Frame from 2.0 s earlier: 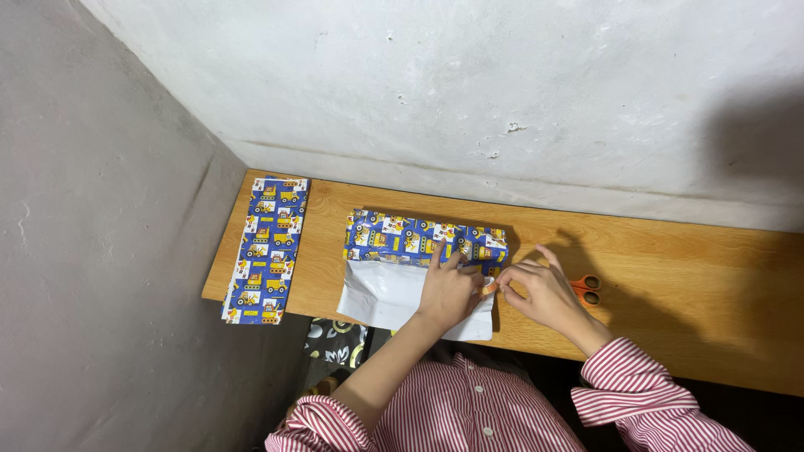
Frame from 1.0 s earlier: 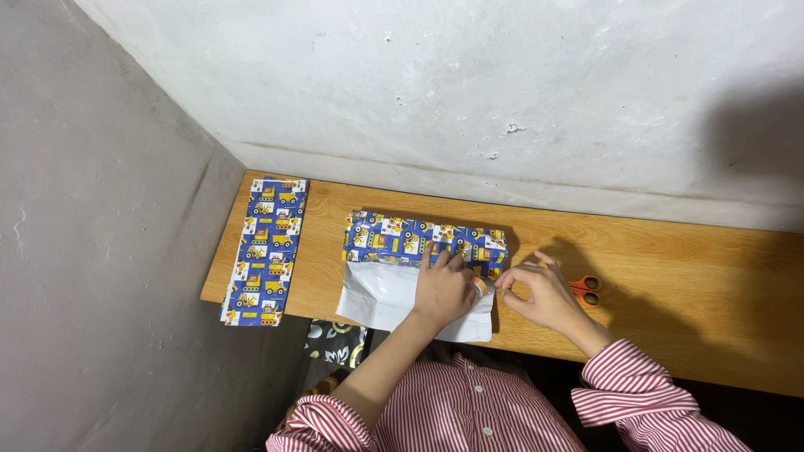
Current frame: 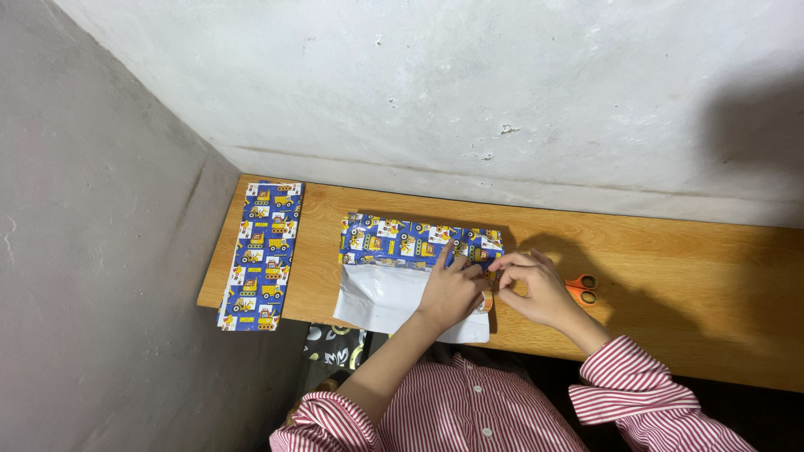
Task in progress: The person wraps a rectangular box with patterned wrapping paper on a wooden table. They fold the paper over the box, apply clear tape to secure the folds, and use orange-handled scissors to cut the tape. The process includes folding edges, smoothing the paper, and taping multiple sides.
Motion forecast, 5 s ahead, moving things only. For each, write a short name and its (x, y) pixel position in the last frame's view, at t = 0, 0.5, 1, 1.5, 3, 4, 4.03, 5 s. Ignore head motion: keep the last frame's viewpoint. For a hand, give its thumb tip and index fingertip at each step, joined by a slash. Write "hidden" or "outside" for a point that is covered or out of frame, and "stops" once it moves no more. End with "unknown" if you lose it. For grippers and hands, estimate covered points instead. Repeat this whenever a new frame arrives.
orange-handled scissors: (573, 289) (573, 289) (573, 289) (573, 289) (575, 297) (588, 317) (589, 317) (590, 324)
small roll of clear tape: (486, 300) (488, 302) (494, 315) (495, 323) (552, 324) (551, 340) (551, 340) (552, 348)
left hand: (480, 297)/(484, 289) (481, 296)/(504, 269) (485, 313)/(514, 284) (489, 323)/(533, 286) (554, 339)/(579, 272) (552, 355)/(591, 294) (554, 355)/(591, 294) (555, 368)/(591, 295)
right hand: (500, 291)/(508, 292) (507, 292)/(513, 295) (515, 285)/(515, 281) (524, 265)/(528, 273) (589, 312)/(587, 291) (591, 346)/(573, 315) (592, 346)/(573, 316) (599, 352)/(580, 327)

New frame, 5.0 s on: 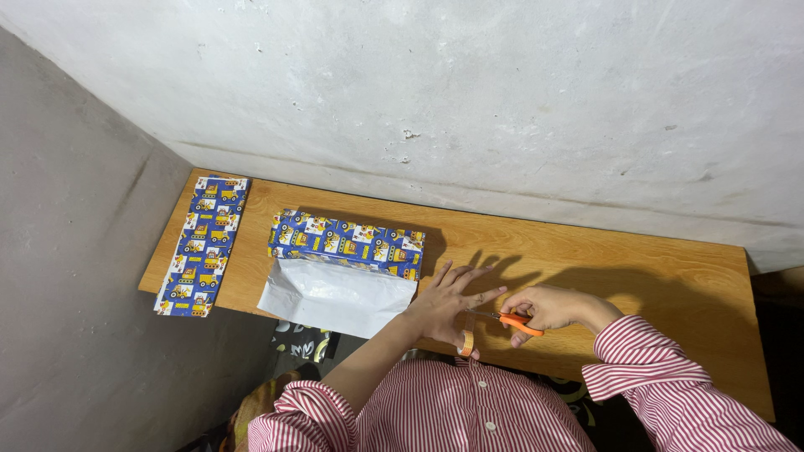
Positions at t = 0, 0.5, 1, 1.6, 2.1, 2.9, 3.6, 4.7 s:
orange-handled scissors: (507, 320) (505, 320) (509, 310) (507, 296) (502, 297) (500, 297) (502, 304) (507, 304)
small roll of clear tape: (467, 343) (462, 343) (475, 300) (476, 288) (470, 293) (474, 300) (471, 297) (479, 299)
left hand: (471, 362)/(506, 291) (467, 364)/(499, 289) (453, 316)/(479, 286) (474, 300)/(470, 279) (474, 292)/(467, 291) (476, 289)/(470, 288) (478, 293)/(471, 291) (471, 294)/(467, 282)
right hand: (513, 348)/(505, 324) (511, 348)/(504, 329) (511, 337)/(510, 313) (513, 315)/(509, 287) (508, 316)/(506, 287) (499, 326)/(500, 286) (503, 332)/(503, 296) (508, 336)/(516, 297)

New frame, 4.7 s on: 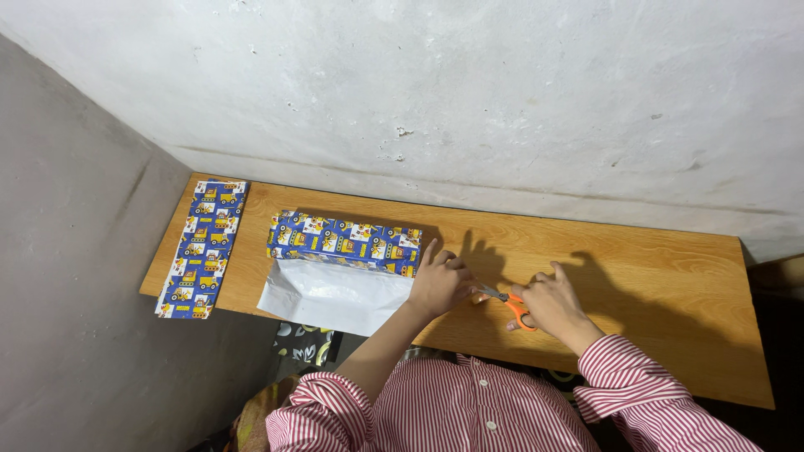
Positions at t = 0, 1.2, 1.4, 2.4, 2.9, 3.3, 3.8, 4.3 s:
orange-handled scissors: (507, 300) (491, 288) (492, 286) (503, 283) (518, 287) (522, 278) (519, 278) (516, 282)
small roll of clear tape: (480, 296) (475, 269) (478, 271) (469, 273) (488, 280) (485, 275) (478, 278) (479, 282)
left hand: (472, 291)/(467, 280) (479, 303)/(481, 294) (486, 302)/(485, 291) (480, 303)/(472, 276) (491, 288)/(491, 278) (492, 286)/(490, 276) (483, 288)/(481, 274) (490, 296)/(480, 270)
right hand: (510, 332)/(517, 294) (503, 303)/(495, 282) (503, 300)/(497, 281) (509, 294)/(507, 276) (525, 302)/(521, 286) (533, 295)/(527, 271) (528, 300)/(525, 269) (527, 305)/(524, 272)

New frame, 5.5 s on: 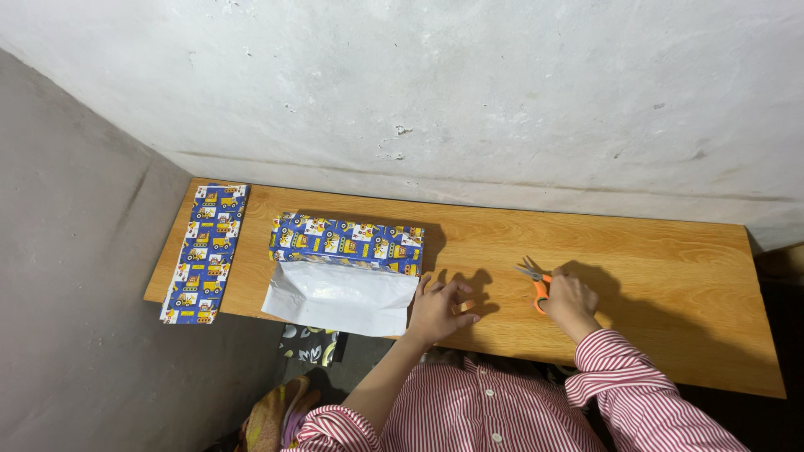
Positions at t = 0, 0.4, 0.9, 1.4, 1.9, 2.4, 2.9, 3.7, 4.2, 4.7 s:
orange-handled scissors: (539, 280) (556, 282) (556, 282) (556, 282) (556, 282) (539, 286) (545, 283) (528, 303) (506, 301) (509, 304)
small roll of clear tape: (461, 300) (462, 297) (464, 297) (480, 289) (477, 284) (477, 292) (480, 293) (466, 294) (475, 300) (478, 303)
left hand: (476, 320)/(466, 292) (464, 309)/(465, 288) (467, 308)/(469, 282) (481, 300)/(475, 277) (480, 291)/(476, 283) (481, 301)/(491, 280) (485, 304)/(493, 274) (477, 305)/(478, 293) (485, 312)/(499, 282) (489, 316)/(503, 285)
right hand: (536, 304)/(558, 284) (522, 295)/(520, 271) (488, 297)/(490, 293) (495, 292)/(494, 283) (500, 284)/(496, 279) (545, 308)/(546, 279) (550, 306)/(557, 271) (537, 337)/(534, 298) (507, 332)/(505, 291) (510, 334)/(511, 301)

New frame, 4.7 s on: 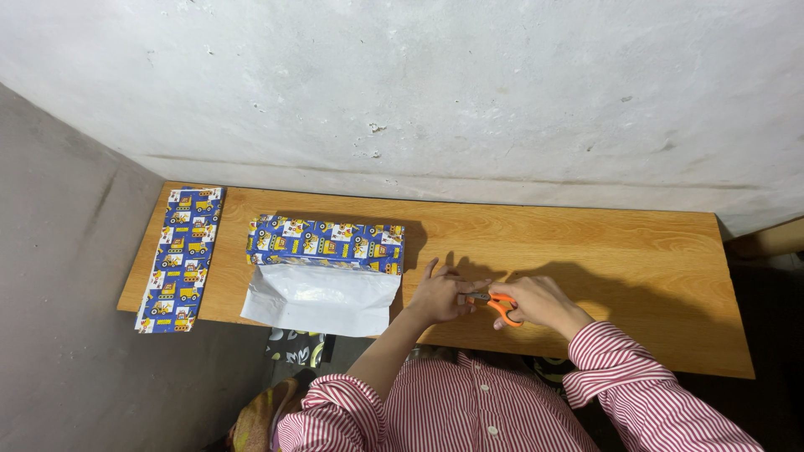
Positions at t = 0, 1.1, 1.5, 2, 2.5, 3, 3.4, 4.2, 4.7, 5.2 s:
box in blue truck-patterned wrapping paper: (325, 245) (325, 245) (325, 245) (325, 245) (325, 245) (325, 245) (327, 251) (304, 248) (315, 243) (322, 242)
left hand: (474, 312)/(488, 281) (474, 290)/(469, 287) (456, 283)/(461, 273) (449, 291)/(456, 277) (439, 299)/(440, 285) (385, 309)/(388, 281) (302, 337)/(317, 298) (281, 283)/(279, 267) (271, 247)/(274, 222) (315, 259)/(322, 223)
right hand: (496, 329)/(497, 296) (499, 331)/(500, 289) (509, 331)/(508, 281) (506, 310)/(503, 275) (449, 284)/(450, 278) (416, 300)/(417, 291) (348, 358)/(327, 308) (345, 276)/(330, 241) (352, 247)/(339, 209) (358, 242)/(343, 205)

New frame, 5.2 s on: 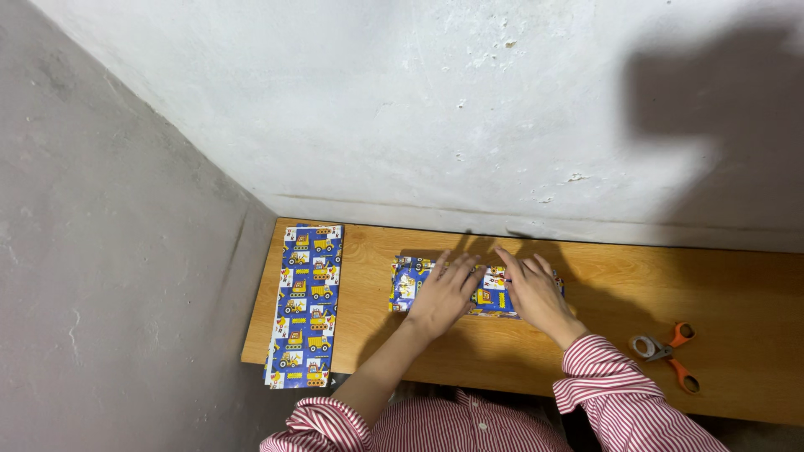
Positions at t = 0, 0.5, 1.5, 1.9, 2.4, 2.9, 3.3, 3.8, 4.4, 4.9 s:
left hand: (469, 305)/(479, 267) (471, 319)/(491, 291) (496, 320)/(503, 290) (493, 322)/(503, 289) (499, 319)/(505, 286) (503, 317)/(498, 282) (561, 321)/(564, 281) (600, 343)/(611, 311) (611, 349)/(613, 338) (606, 343)/(611, 335)
right hand: (512, 286)/(501, 248) (515, 293)/(512, 262) (518, 288)/(520, 283) (517, 280)/(520, 276) (516, 276)/(529, 256) (580, 282)/(591, 270) (644, 319)/(655, 302) (660, 355)/(665, 332) (659, 362)/(654, 333) (668, 376)/(657, 333)

